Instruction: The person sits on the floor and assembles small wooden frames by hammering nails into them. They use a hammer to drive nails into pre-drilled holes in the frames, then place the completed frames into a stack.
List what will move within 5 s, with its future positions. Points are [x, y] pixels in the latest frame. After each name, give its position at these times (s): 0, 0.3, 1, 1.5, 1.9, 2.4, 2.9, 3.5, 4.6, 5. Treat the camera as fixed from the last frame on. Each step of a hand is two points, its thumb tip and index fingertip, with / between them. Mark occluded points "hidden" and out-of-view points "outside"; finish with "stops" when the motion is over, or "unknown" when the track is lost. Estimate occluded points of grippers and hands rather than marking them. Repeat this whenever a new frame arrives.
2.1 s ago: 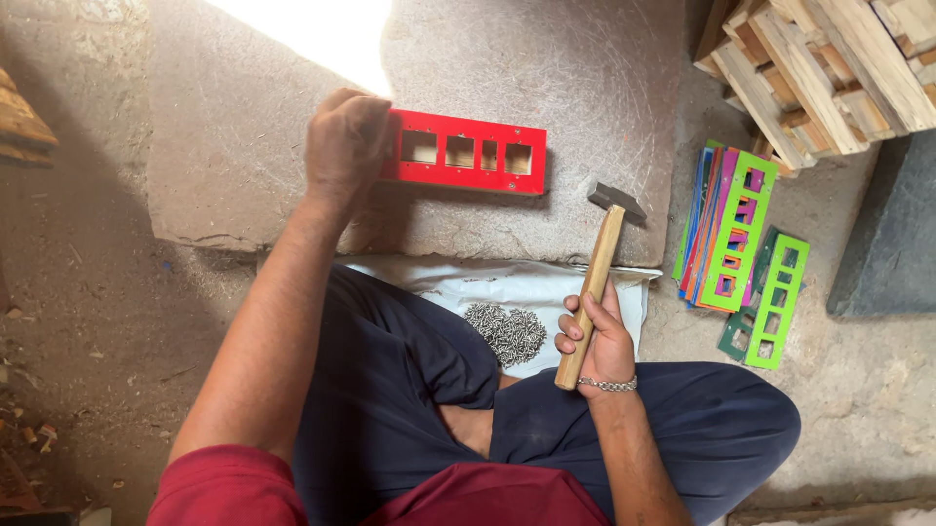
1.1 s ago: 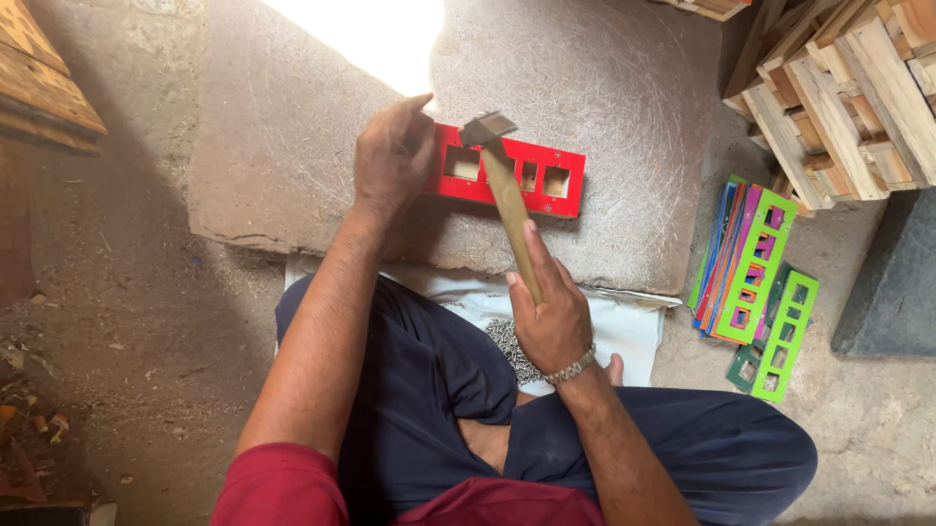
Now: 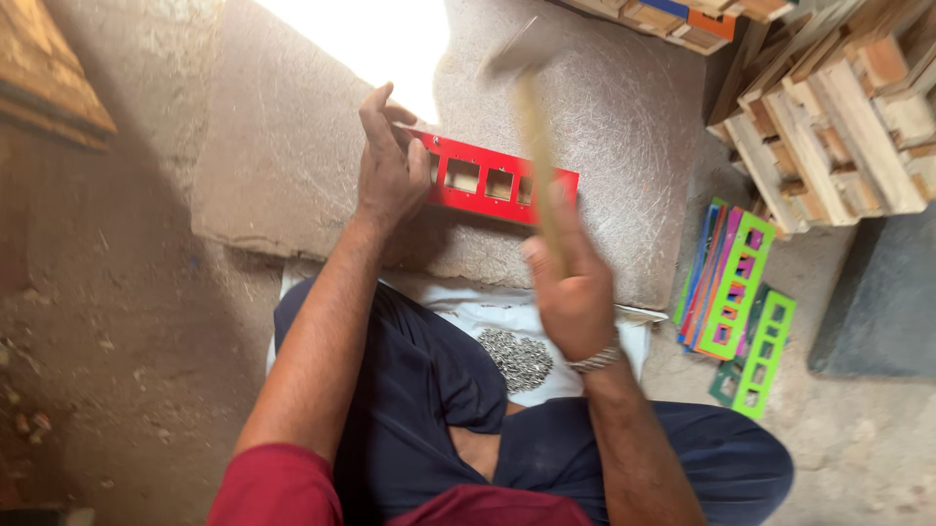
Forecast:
hammer with wooden handle: [535, 139] [772, 229] [501, 150] [572, 254] [567, 273] [546, 262] [566, 275] [630, 245] [575, 280] [575, 280]
wooden frame with red faceplate: [487, 180] [488, 181] [489, 183] [483, 182] [478, 183] [473, 220] [477, 189] [481, 176] [546, 254] [629, 193]
left hand: [410, 144]/[385, 86] [406, 152]/[393, 97] [411, 150]/[394, 101] [412, 146]/[398, 99] [464, 212]/[492, 144] [465, 218]/[479, 176] [484, 187]/[462, 167] [494, 182]/[465, 162] [548, 258]/[533, 249] [605, 255]/[581, 227]
right hand: [536, 245]/[564, 191] [579, 250]/[644, 208] [494, 254]/[519, 207] [547, 303]/[586, 260] [546, 301]/[575, 279] [523, 292]/[557, 268] [557, 297]/[551, 276] [582, 279]/[599, 251] [536, 334]/[573, 292] [616, 258]/[640, 242]

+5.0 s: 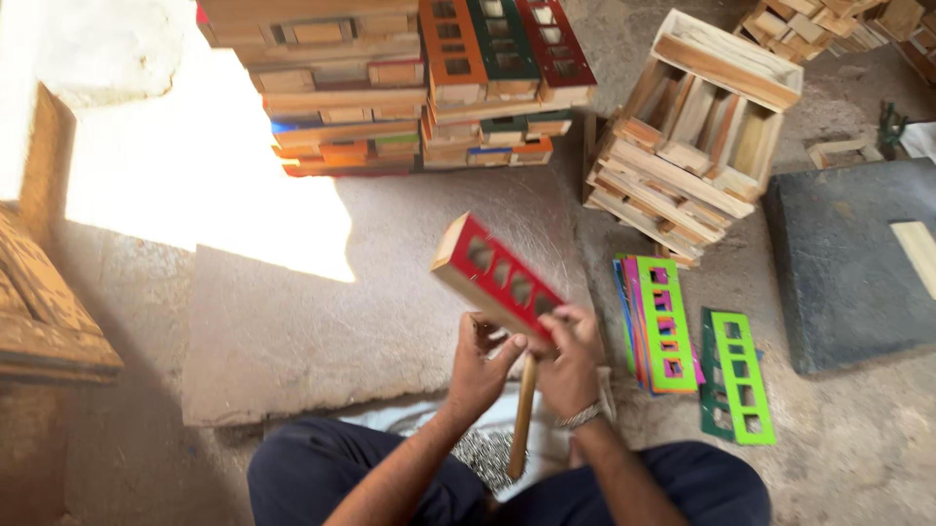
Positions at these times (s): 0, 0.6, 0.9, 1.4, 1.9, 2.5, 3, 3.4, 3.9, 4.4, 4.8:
hammer with wooden handle: [525, 402] [525, 402] [525, 402] [525, 402] [525, 402] [525, 402] [532, 389] [543, 388] [669, 325] [528, 392] [530, 416]
wooden frame with red faceplate: [502, 285] outside outside outside outside hidden hidden hidden hidden hidden hidden
plain wooden box frame: [728, 60] [728, 60] [728, 60] [731, 61] [687, 115] [444, 420] [403, 319] [381, 335] [386, 336] [383, 335] [377, 336]
left hand: [518, 336]/[495, 321] [437, 358]/[426, 355] [441, 371]/[425, 375] [419, 368]/[413, 359] [434, 347]/[420, 347] [436, 418]/[440, 400] [393, 328]/[385, 308] [400, 317]/[392, 314] [397, 316]/[395, 313] [396, 326]/[394, 298] [335, 377]/[316, 371]
right hand: [527, 336]/[542, 317] [542, 26]/outside [519, 11]/outside [723, 99]/[759, 53] [683, 168]/[701, 163] [479, 514]/[481, 489] [511, 411]/[514, 404] [535, 389]/[519, 379] [552, 372]/[583, 345] [510, 428]/[520, 416] [515, 419]/[505, 412]

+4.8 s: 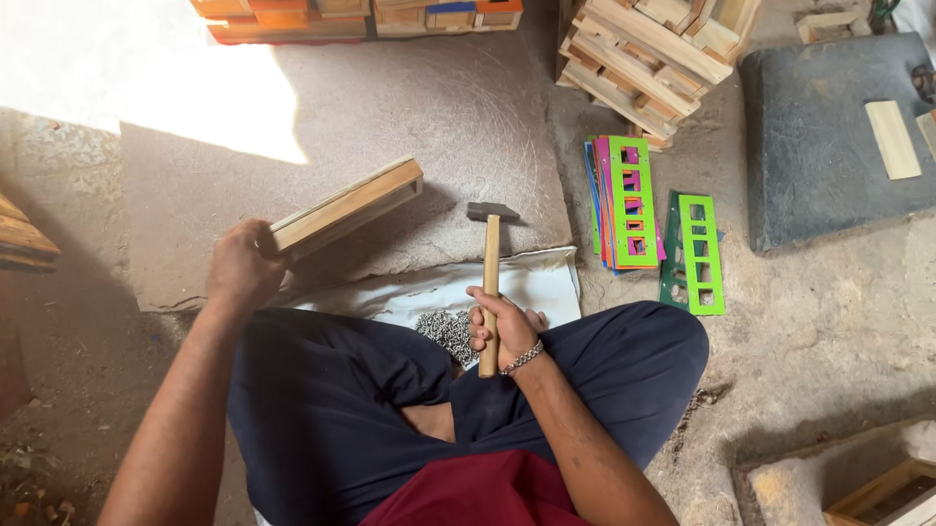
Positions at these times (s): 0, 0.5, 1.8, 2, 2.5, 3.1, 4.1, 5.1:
hammer with wooden handle: [491, 278] [470, 276] [515, 234] [533, 227] stops
plain wooden box frame: [336, 213] [413, 186] [364, 183] [363, 188] [369, 191] [367, 185] [373, 205] [374, 209]
lime green faceplate: [632, 202] [632, 202] [632, 202] [632, 202] [632, 188] [536, 149] [370, 186] [372, 189]
left hand: [297, 255]/[276, 249] [375, 214]/[356, 193] [352, 226]/[338, 202] [358, 222]/[359, 213] [357, 222]/[364, 216] [346, 202]/[327, 180] [320, 212]/[285, 187] [307, 235]/[295, 174]
right hand: [480, 289]/[471, 286] [466, 305]/[474, 279] [500, 242]/[511, 248] [543, 235]/[556, 234] [606, 237]/[630, 225] [543, 223]/[553, 198] [426, 219]/[443, 139] [451, 211]/[421, 145]

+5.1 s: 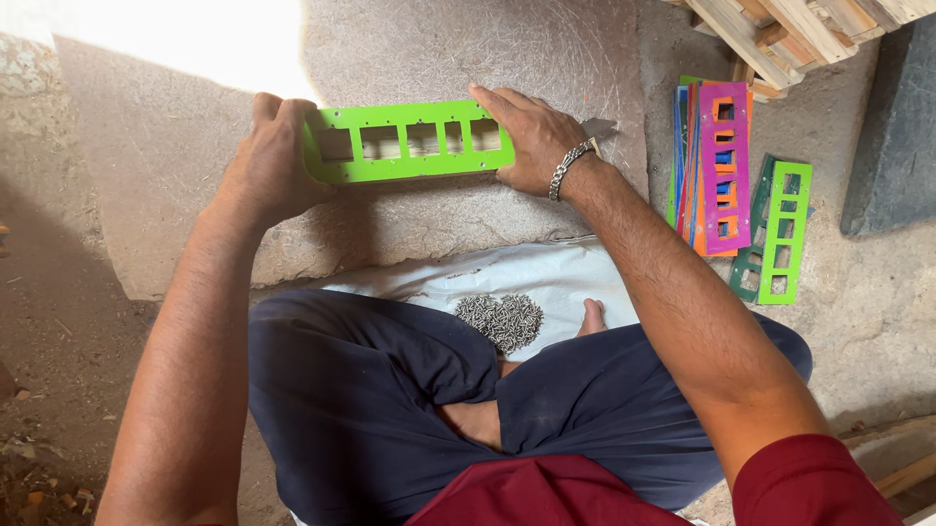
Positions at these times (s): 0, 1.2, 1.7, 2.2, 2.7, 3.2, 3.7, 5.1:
hammer with wooden handle: [600, 136] [585, 176] [578, 199] [574, 205] [575, 216] [575, 222] [557, 179] [531, 171]
left hand: [326, 196]/[307, 114] [497, 325]/[497, 316] [505, 314]/[503, 306] [448, 129]/[457, 125] [462, 102]/[467, 102] [469, 116]/[471, 116] [473, 111]/[476, 106] [470, 109]/[444, 65]
right hand: [503, 171]/[474, 82] [594, 247]/[615, 211] [575, 249]/[590, 221] [568, 251]/[584, 223] [568, 255]/[578, 227] [575, 247]/[555, 234] [555, 255]/[580, 204] [538, 241]/[559, 186]

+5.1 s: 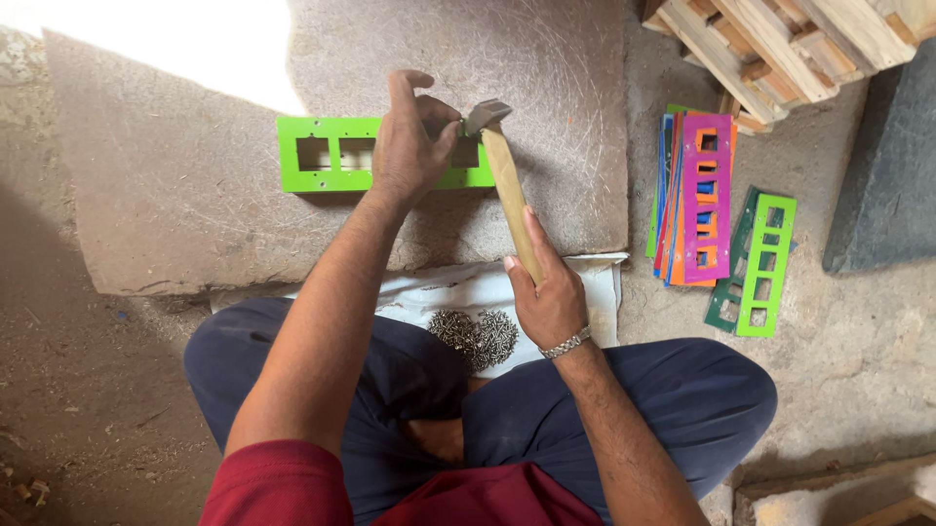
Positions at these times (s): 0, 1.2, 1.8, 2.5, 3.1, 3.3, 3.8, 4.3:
hammer with wooden handle: [507, 190] [502, 175] [529, 156] [549, 279] [580, 384] [602, 442] [625, 491] [619, 465]
left hand: [451, 125]/[425, 81] [439, 105]/[426, 79] [437, 107]/[424, 80] [496, 204]/[496, 159] [562, 389]/[576, 311] [588, 478]/[607, 386] outside outside
right hand: [508, 259]/[533, 207] [528, 242]/[552, 198] [516, 248]/[544, 202] [555, 394]/[587, 338] [560, 516]/[620, 476] [550, 486]/[618, 453] [539, 439]/[551, 399] [528, 420]/[535, 390]

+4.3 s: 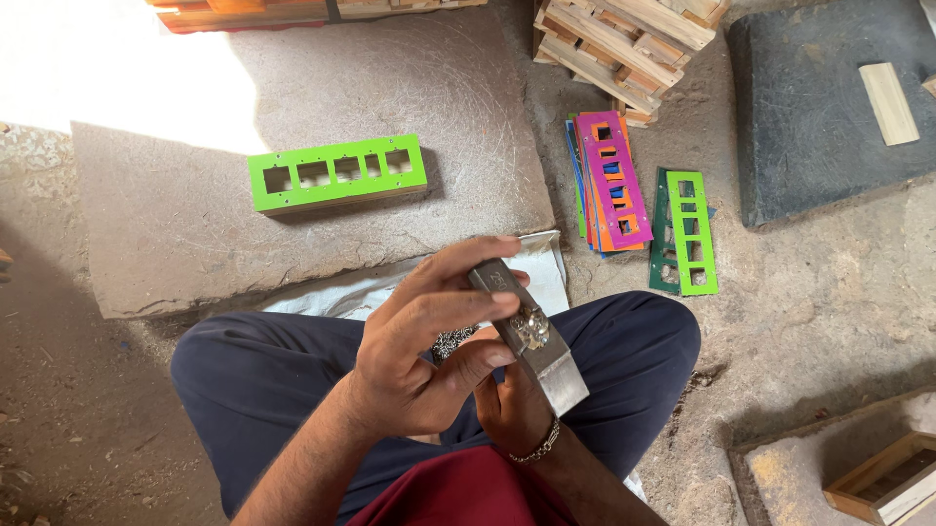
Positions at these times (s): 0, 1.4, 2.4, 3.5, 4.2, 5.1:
hammer with wooden handle: [526, 343] [503, 316] [520, 347] [496, 340] [518, 396] [474, 345]
left hand: [515, 355]/[507, 300] [478, 307]/[471, 289] [474, 354]/[438, 298] [463, 333]/[465, 307] [488, 383]/[490, 389] [433, 330]/[431, 287]
right hand: [477, 363]/[475, 331] [469, 346]/[473, 316] [460, 378]/[454, 342] [453, 408]/[456, 385] [481, 378]/[487, 363] [462, 391]/[466, 333]

